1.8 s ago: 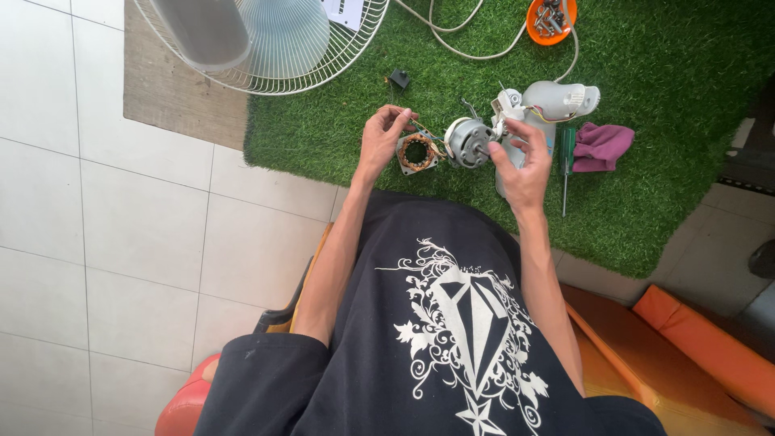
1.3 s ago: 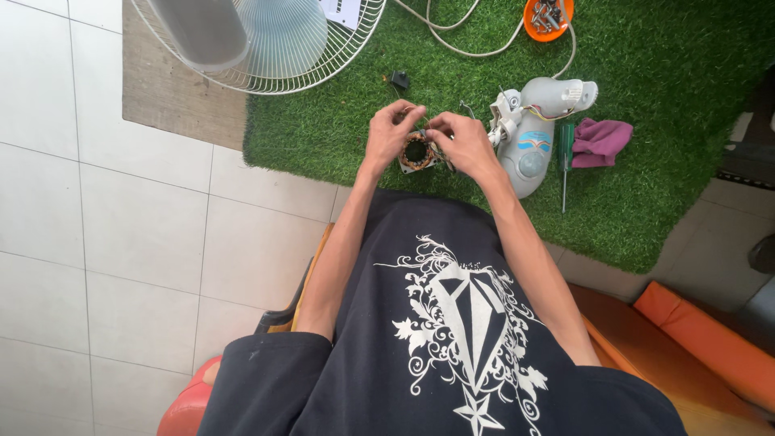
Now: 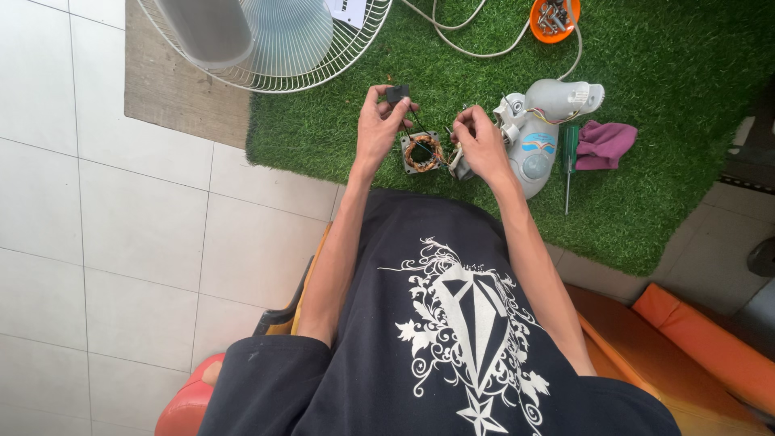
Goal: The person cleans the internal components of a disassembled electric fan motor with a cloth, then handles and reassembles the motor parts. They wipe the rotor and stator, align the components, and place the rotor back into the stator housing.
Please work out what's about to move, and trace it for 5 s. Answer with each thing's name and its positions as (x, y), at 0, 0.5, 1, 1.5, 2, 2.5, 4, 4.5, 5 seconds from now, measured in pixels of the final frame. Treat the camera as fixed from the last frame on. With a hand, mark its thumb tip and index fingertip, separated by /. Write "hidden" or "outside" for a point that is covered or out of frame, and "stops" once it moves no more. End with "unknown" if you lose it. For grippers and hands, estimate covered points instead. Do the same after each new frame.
small black capacitor with wires: (397, 94) (411, 99) (420, 99) (470, 104) (456, 112) (455, 97) hidden hidden hidden
square stator with copper windings: (421, 153) (421, 153) (421, 153) (422, 150) (422, 149) (427, 154) (434, 153) stops
left hand: (405, 100)/(398, 92) (418, 104)/(407, 95) (427, 105)/(410, 112) (407, 134)/(402, 124) (412, 150)/(405, 140) (444, 117)/(444, 113) (450, 130)/(446, 124) (454, 132)/(456, 132) (460, 125)/(456, 121)
right hand: (459, 125)/(461, 126) (449, 127)/(447, 123) (416, 139)/(412, 126) (447, 134)/(440, 130) (446, 134)/(441, 133) (455, 114)/(442, 123) (466, 124)/(462, 122) (465, 121)/(462, 118) (472, 118)/(471, 115)

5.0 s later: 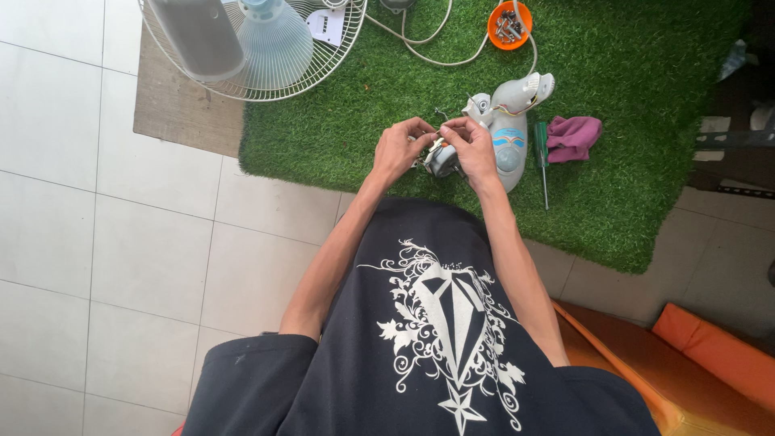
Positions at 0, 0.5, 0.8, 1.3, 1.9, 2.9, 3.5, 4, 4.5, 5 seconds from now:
square stator with copper windings: (411, 159) (408, 156) (405, 158) (397, 153) (386, 145) stops
right hand: (444, 130)/(444, 127) (442, 141)/(445, 132) (445, 143)/(446, 137) (451, 140)/(449, 137) (453, 132)/(452, 138) (449, 142)/(450, 149) (443, 146)/(446, 138) (446, 132)/(448, 132) (446, 136)/(445, 128) (440, 134)/(442, 125)

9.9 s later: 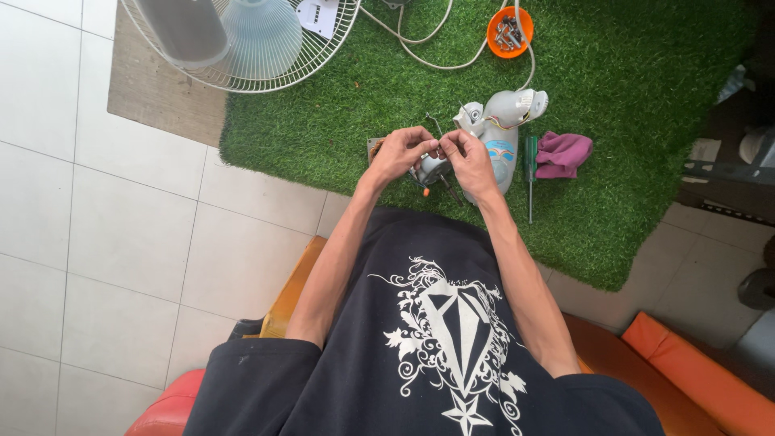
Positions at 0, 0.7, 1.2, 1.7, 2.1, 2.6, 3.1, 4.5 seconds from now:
right hand: (441, 140)/(438, 145) (442, 149)/(439, 142) (438, 146)/(443, 145) (442, 143)/(443, 143) (445, 144)/(444, 141) (443, 142)/(443, 141) (462, 130)/(450, 133) (449, 139)/(450, 154)

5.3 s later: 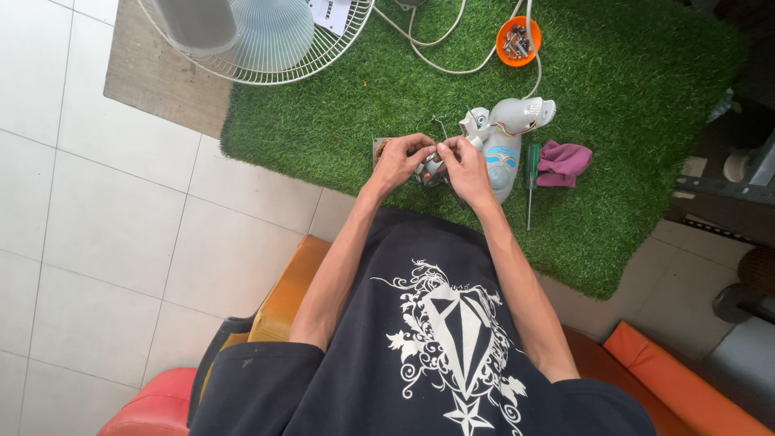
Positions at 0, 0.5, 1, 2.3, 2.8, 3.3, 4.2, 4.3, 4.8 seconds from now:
left hand: (432, 150)/(432, 149) (431, 150)/(430, 148) (436, 152)/(434, 152) (433, 146)/(433, 142) (436, 147)/(437, 134) (438, 148)/(435, 144) (431, 134)/(429, 135) (434, 136)/(434, 137) (427, 151)/(444, 146)
right hand: (442, 147)/(442, 150) (453, 149)/(455, 138) (442, 145)/(443, 152) (442, 150)/(445, 147) (450, 145)/(445, 152) (446, 146)/(445, 149) (437, 158)/(440, 150) (430, 157)/(433, 147) (439, 150)/(444, 150)

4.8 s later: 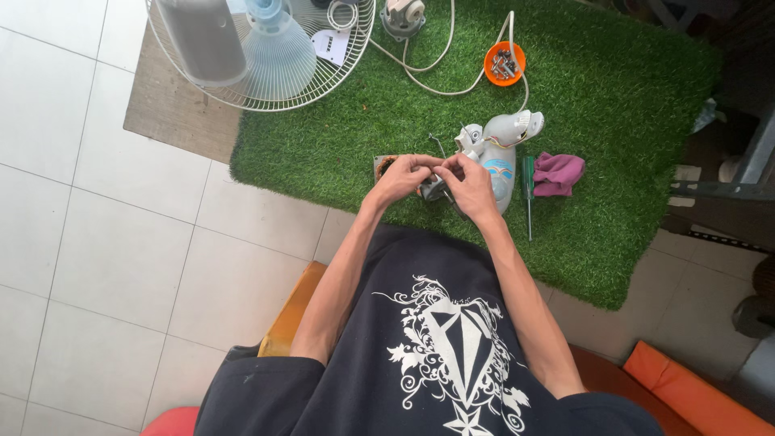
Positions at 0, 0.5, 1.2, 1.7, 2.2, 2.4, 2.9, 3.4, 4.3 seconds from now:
left hand: (428, 170)/(444, 165) (438, 165)/(445, 158) (431, 156)/(432, 157) (431, 159)/(432, 159) (432, 166)/(434, 163) (429, 167)/(434, 169) (428, 162)/(433, 168) (429, 163)/(432, 169) (422, 163)/(425, 162)
right hand: (438, 169)/(444, 169) (448, 165)/(448, 160) (450, 163)/(450, 163) (447, 158)/(447, 157) (445, 158)/(444, 156) (443, 158)/(442, 156) (439, 172)/(442, 165) (438, 168)/(444, 165) (457, 162)/(460, 153)

